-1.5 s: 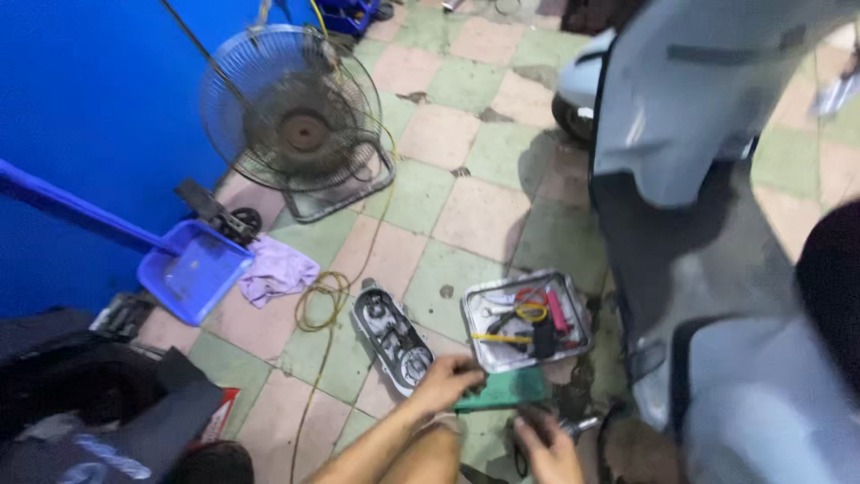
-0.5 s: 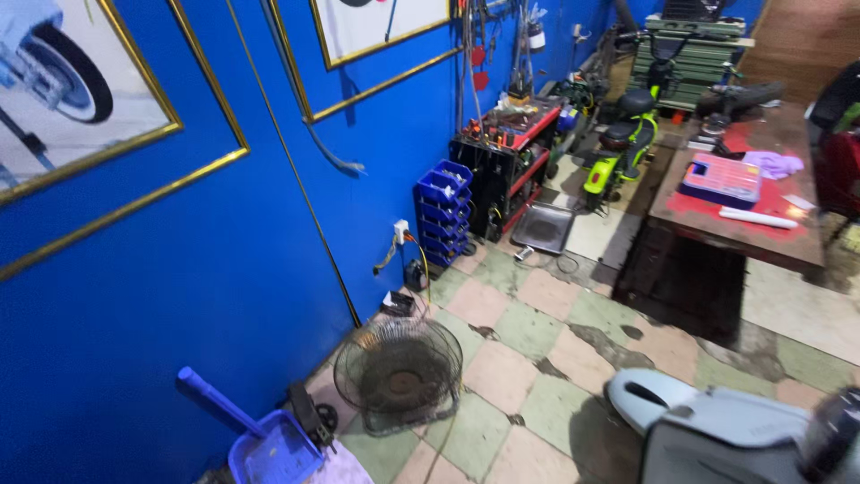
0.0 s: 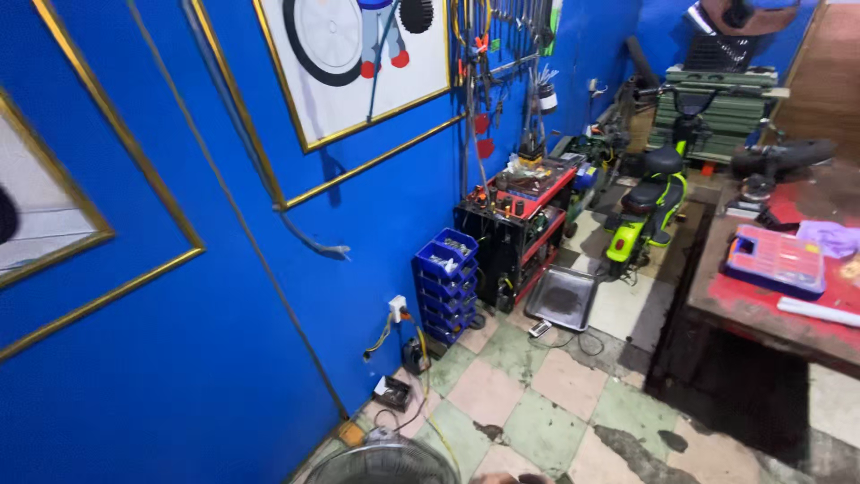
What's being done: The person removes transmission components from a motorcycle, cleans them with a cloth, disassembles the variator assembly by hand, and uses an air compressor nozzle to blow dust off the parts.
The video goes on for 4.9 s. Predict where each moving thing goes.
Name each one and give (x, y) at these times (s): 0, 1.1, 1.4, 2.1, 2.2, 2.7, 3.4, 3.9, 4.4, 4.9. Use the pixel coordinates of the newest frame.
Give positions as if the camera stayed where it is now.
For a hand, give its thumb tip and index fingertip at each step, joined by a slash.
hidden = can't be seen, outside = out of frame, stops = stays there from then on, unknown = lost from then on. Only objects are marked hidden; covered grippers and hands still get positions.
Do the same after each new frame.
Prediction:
orange air hose: hidden hidden (456, 98) (397, 230) (404, 216) (411, 202) (409, 200) (411, 213) (473, 237) (469, 235)
tire inflator gauge with blue tube: hidden (465, 29) (506, 168) (529, 276) (528, 270) (526, 246) (524, 239) (531, 238) (521, 251) (519, 250)
left hand: (514, 482)/(515, 480) (481, 29)/(454, 35) (516, 178)/(488, 176) (521, 265)/(517, 268) (517, 259)/(516, 260) (511, 224)/(505, 226) (499, 210)/(492, 215) (484, 220)/(478, 224) (505, 218)/(498, 221) (501, 222)/(492, 224)
right hand: (498, 461)/(500, 451) (512, 213)/(507, 211) (509, 150)/(503, 132) (524, 277)/(518, 275) (527, 271)/(520, 268) (525, 247)/(521, 242) (527, 243)/(523, 239) (534, 240)/(532, 241) (517, 253)/(521, 253) (516, 253)/(518, 250)

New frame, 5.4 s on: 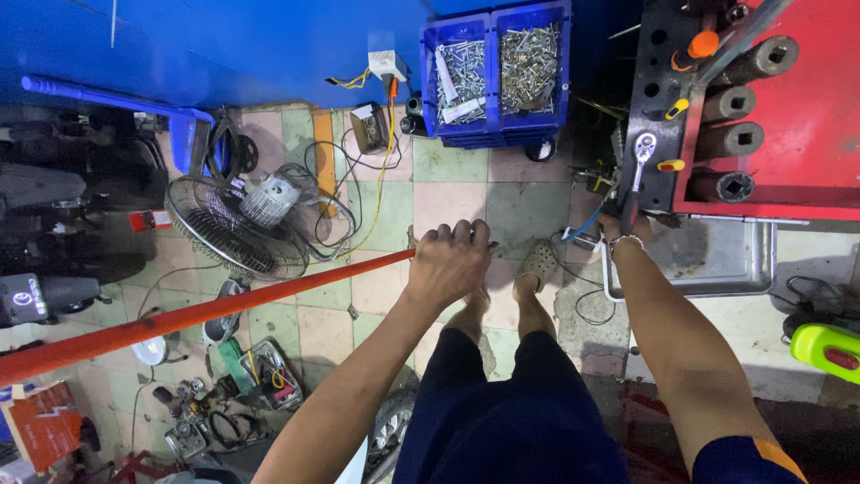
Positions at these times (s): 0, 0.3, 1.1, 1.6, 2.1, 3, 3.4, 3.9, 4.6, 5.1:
orange air hose: (249, 300) (242, 304) (276, 207) (263, 262) (214, 240) (75, 296) outside outside outside outside
left hand: (491, 247)/(471, 229) (479, 262)/(459, 249) (594, 294)/(565, 267) (603, 282)/(567, 259) (569, 279)/(538, 272) (313, 414)/(296, 398) outside outside (42, 436)/(41, 443) outside
right hand: (591, 206)/(604, 206) (601, 219)/(619, 216) outside unknown

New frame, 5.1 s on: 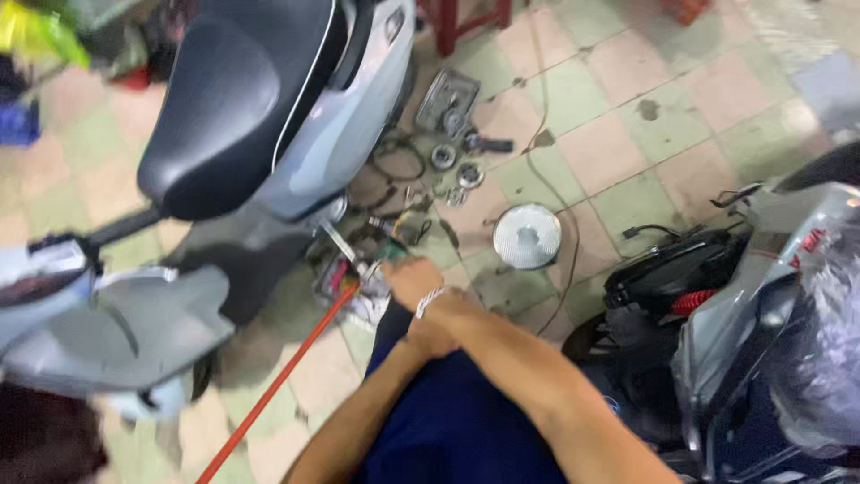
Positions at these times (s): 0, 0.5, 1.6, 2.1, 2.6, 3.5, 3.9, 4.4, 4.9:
orange air hose: (285, 374) (351, 324) (411, 253) (473, 228) (415, 229) (427, 273) (419, 271) stops
metal air blow gun: (365, 269) (456, 174) (467, 130) (480, 148) (478, 156) (480, 209) (481, 202) (474, 199) (474, 199)
small steel bushing sleeve: hidden hidden (406, 192) (406, 192) (406, 192) (406, 192) (404, 187) (426, 204) (441, 204)
left hand: (473, 341)/(472, 314) (394, 248)/(365, 225) (434, 178)/(439, 184) (508, 167)/(510, 172) (470, 198)/(472, 201) (426, 201)/(418, 206) (410, 187)/(401, 184) (428, 204)/(426, 207) (439, 204)/(437, 207)
right hand: (403, 280)/(403, 275) (480, 180)/(476, 173) (475, 128)/(475, 125) (486, 145)/(484, 141) (485, 159)/(483, 151) (487, 194)/(487, 195) (487, 193)/(481, 196) (459, 195)/(443, 182) (454, 197)/(442, 178)

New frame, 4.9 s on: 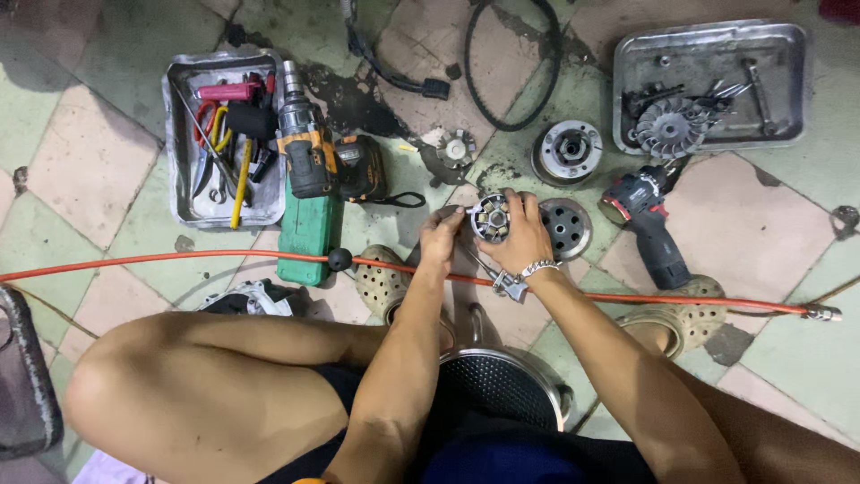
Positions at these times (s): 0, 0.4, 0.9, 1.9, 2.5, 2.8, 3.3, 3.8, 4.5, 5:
round variator pulley with rollers: (493, 218) (492, 211) (484, 213) (482, 213) (493, 200) (495, 199) (491, 197) (500, 194) (507, 201) (510, 198)
left hand: (459, 210)/(456, 207) (476, 218)/(481, 215) (471, 219)/(478, 213) (468, 218)/(477, 206) (465, 198)/(469, 194) (475, 209)/(480, 194) (468, 206)/(476, 194) (467, 191)/(481, 188) (465, 169)/(446, 166) (469, 169)/(444, 126)
right hand: (480, 243)/(510, 190) (474, 237)/(512, 181) (471, 239)/(502, 182) (463, 236)/(499, 182) (469, 223)/(511, 175) (473, 220)/(518, 175) (467, 220)/(514, 175) (473, 221)/(522, 169) (532, 190)/(517, 187) (538, 187)/(522, 183)

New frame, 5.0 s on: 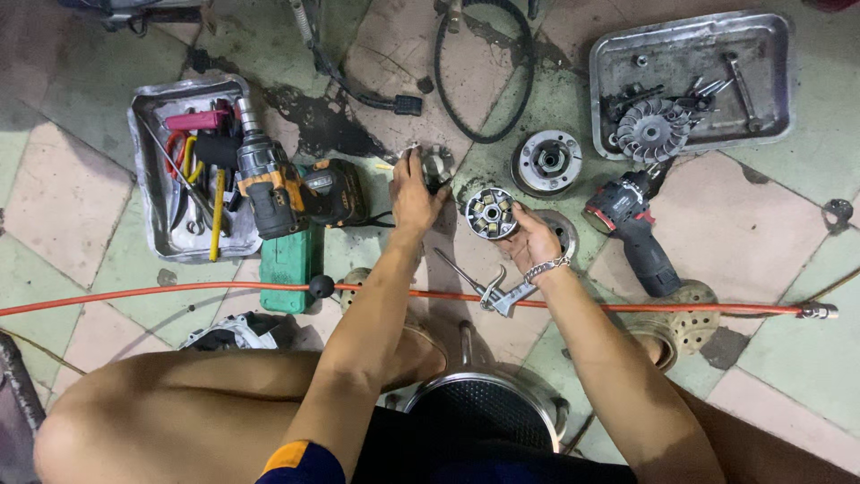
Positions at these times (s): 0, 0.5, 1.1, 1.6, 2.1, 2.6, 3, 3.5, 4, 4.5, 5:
metal variator ramp plate: (437, 163) (437, 163) (437, 157) (447, 179) (469, 210) (486, 217) stops
left hand: (446, 190)/(416, 149) (467, 216)/(446, 197) (454, 175)/(423, 135) (451, 197)/(442, 161) (467, 245)/(458, 185) (488, 264)/(481, 188) (497, 259)/(491, 193) (496, 251)/(485, 187) (495, 250)/(480, 186) (493, 249)/(482, 187) (498, 250)/(488, 191)

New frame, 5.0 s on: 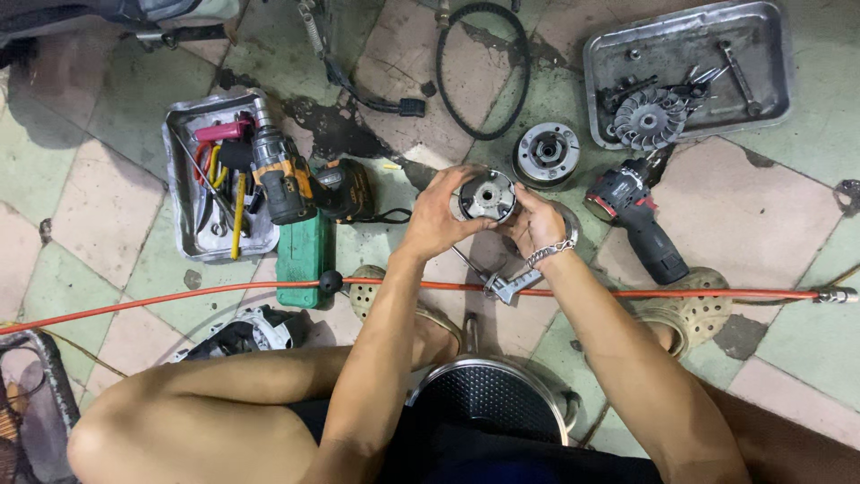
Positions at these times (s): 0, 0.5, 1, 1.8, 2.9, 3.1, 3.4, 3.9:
left hand: (490, 226)/(478, 169) (480, 203)/(464, 182) (462, 187)/(461, 189) (493, 223)/(476, 170) (481, 201)/(473, 185) (477, 204)/(469, 190) (480, 217)/(462, 193) (477, 218)/(469, 202)
right hand: (519, 185)/(502, 182) (505, 192)/(497, 185) (500, 193)/(497, 182) (527, 177)/(510, 175) (492, 198)/(493, 186) (489, 204)/(492, 189) (483, 208)/(489, 191) (487, 214)/(494, 197)

